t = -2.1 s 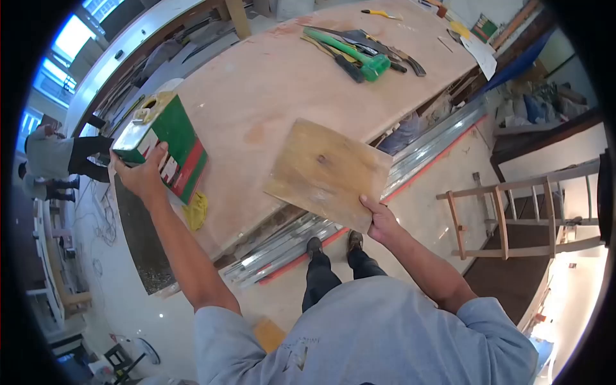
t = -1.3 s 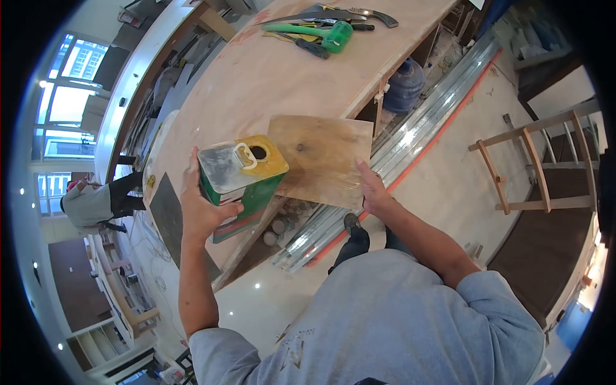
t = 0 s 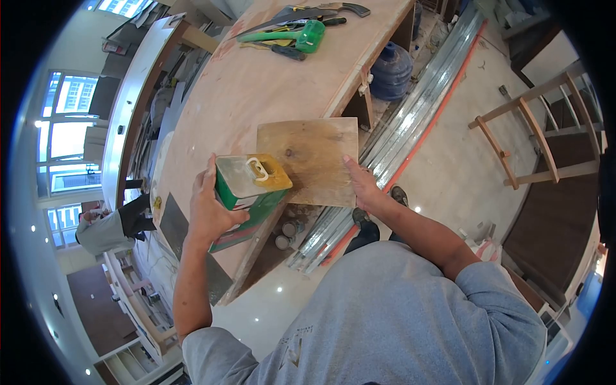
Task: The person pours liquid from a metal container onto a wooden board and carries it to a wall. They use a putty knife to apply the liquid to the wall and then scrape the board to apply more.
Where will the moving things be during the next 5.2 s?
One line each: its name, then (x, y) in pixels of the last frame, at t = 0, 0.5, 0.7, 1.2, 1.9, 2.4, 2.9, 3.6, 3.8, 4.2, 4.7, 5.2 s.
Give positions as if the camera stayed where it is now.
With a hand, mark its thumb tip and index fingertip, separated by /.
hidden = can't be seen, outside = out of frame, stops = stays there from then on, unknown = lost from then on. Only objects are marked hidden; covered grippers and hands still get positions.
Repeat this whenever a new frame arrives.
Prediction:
green metal can: (248, 196) (247, 193) (246, 191) (245, 192) (240, 191) (238, 194) (241, 196) (246, 198) (249, 198) (251, 196) (244, 193) (234, 194)
square wooden board: (309, 161) (309, 161) (309, 161) (309, 162) (310, 163) (310, 163) (311, 164) (317, 167) (320, 168) (320, 167) (320, 164) (323, 157)
left hand: (242, 214)/(212, 153) (237, 212)/(208, 146) (236, 212)/(205, 142) (235, 212)/(203, 141) (230, 211)/(196, 145) (230, 212)/(195, 149) (232, 213)/(197, 152) (236, 217)/(202, 152) (239, 218)/(208, 150) (240, 216)/(212, 149) (238, 214)/(201, 149) (229, 214)/(187, 156)
right hand: (345, 158)/(337, 161) (346, 158)/(336, 160) (346, 157)/(337, 159) (345, 159)/(336, 160) (345, 159)/(336, 162) (343, 164)/(336, 164) (342, 165)/(337, 165) (355, 165)/(348, 164) (357, 167)/(349, 166) (356, 167)/(349, 166) (356, 163)/(348, 163) (363, 154)/(352, 153)

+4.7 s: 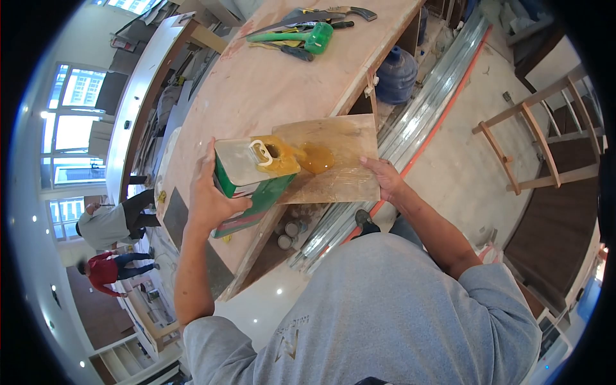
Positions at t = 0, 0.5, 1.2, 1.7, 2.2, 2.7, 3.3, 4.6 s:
green metal can: (252, 181) (243, 181) (252, 186) (250, 187) (247, 192) (186, 181) (168, 166) (205, 177)
square wooden board: (326, 160) (329, 152) (337, 155) (335, 151) (335, 130) (340, 140) (313, 168) (202, 1)
left hand: (246, 201)/(213, 137) (237, 201)/(199, 143) (246, 207)/(212, 141) (242, 207)/(208, 137) (241, 214)/(205, 152) (176, 205)/(131, 160) (155, 183)/(113, 153) (308, 265)/(284, 272)
right hand: (361, 159)/(354, 159) (368, 150)/(358, 149) (374, 156)/(365, 156) (374, 152)/(363, 151) (379, 126)/(366, 126) (381, 139)/(370, 136) (354, 158)/(346, 159) outside

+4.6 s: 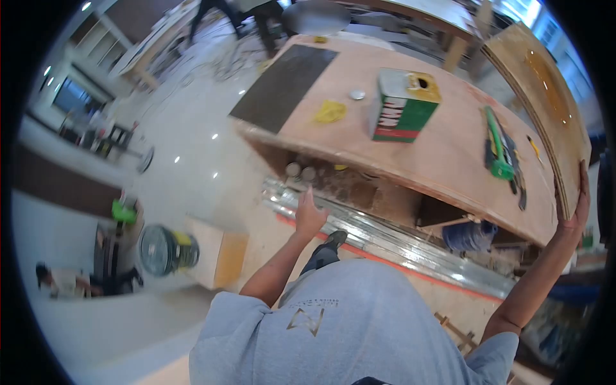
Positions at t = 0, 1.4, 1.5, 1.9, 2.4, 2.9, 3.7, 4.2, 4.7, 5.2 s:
square wooden board: (544, 106) (171, 119) (167, 115) (132, 134) (116, 161) (101, 172) (103, 190) (95, 196) (100, 199) (98, 207)
left hand: (328, 210)/(309, 187) (166, 265)/(183, 263) (164, 260)/(176, 255) (164, 258)/(174, 254) (165, 257)/(176, 258) (162, 247)/(172, 245) (159, 247)/(169, 243) (162, 245)/(169, 247) (163, 244)/(167, 245) (167, 245)/(175, 245)
right hand: (580, 169)/(575, 156) (183, 103)/(186, 104) (177, 97)/(180, 98) (137, 119)/(140, 120) (119, 141)/(121, 144) (102, 152)/(104, 156) (98, 170)/(101, 173) (93, 175)/(96, 180) (96, 179)/(99, 183) (92, 186)/(95, 189)

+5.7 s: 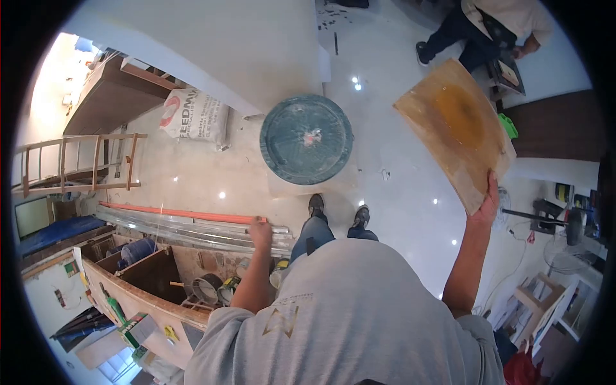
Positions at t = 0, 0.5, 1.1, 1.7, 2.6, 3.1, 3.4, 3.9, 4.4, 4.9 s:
square wooden board: (456, 131) (451, 138) (427, 123) (399, 73) (301, 133) (310, 155) (267, 171) (204, 198) (183, 204) (132, 203)
left hand: (264, 224)/(260, 218) (297, 255)/(300, 238) (293, 289)/(288, 271) (191, 223)/(177, 210) (214, 230)/(223, 199) (236, 221)/(252, 199) (265, 238)/(276, 200) (222, 250)/(224, 204) (202, 257)/(201, 217) (146, 242)/(143, 219)
right hand: (492, 173)/(485, 161) (483, 187)/(478, 173) (471, 164)/(464, 148) (456, 114)/(444, 101) (373, 153)/(353, 138) (370, 175)/(353, 162) (327, 179)/(312, 167) (263, 197)/(251, 186) (282, 200)/(245, 197) unknown

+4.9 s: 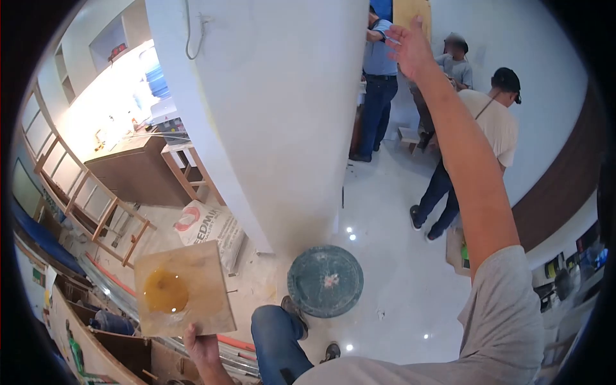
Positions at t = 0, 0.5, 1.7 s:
square wooden board: (185, 290) (173, 294) (122, 280)
left hand: (191, 327)/(188, 307) (177, 322)/(175, 310) (111, 308)/(125, 303)
right hand: (415, 18)/(387, 27) outside/(340, 3) (365, 16)/(364, 19)

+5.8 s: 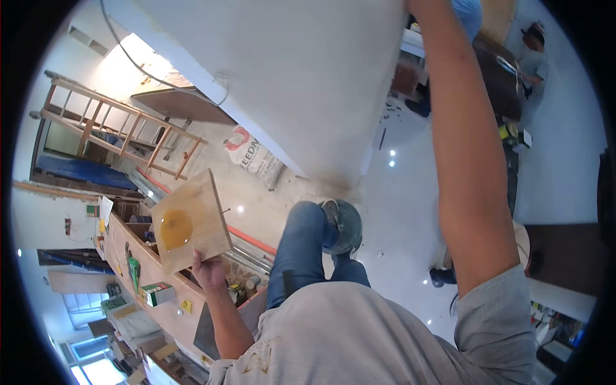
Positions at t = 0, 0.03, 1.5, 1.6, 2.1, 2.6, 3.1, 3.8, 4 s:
square wooden board: (191, 223) (191, 221) (84, 166) (78, 156) (67, 126) (43, 139) hidden hidden hidden
left hand: (194, 252)/(194, 239) (194, 249)/(194, 237) (83, 193)/(94, 183) (75, 182)/(86, 170) (55, 156)/(73, 144) (28, 182)/(51, 162) unknown
right hand: outside outside (411, 5)/outside (409, 4)/outside (436, 44)/(438, 45) (95, 32)/(113, 67) unknown

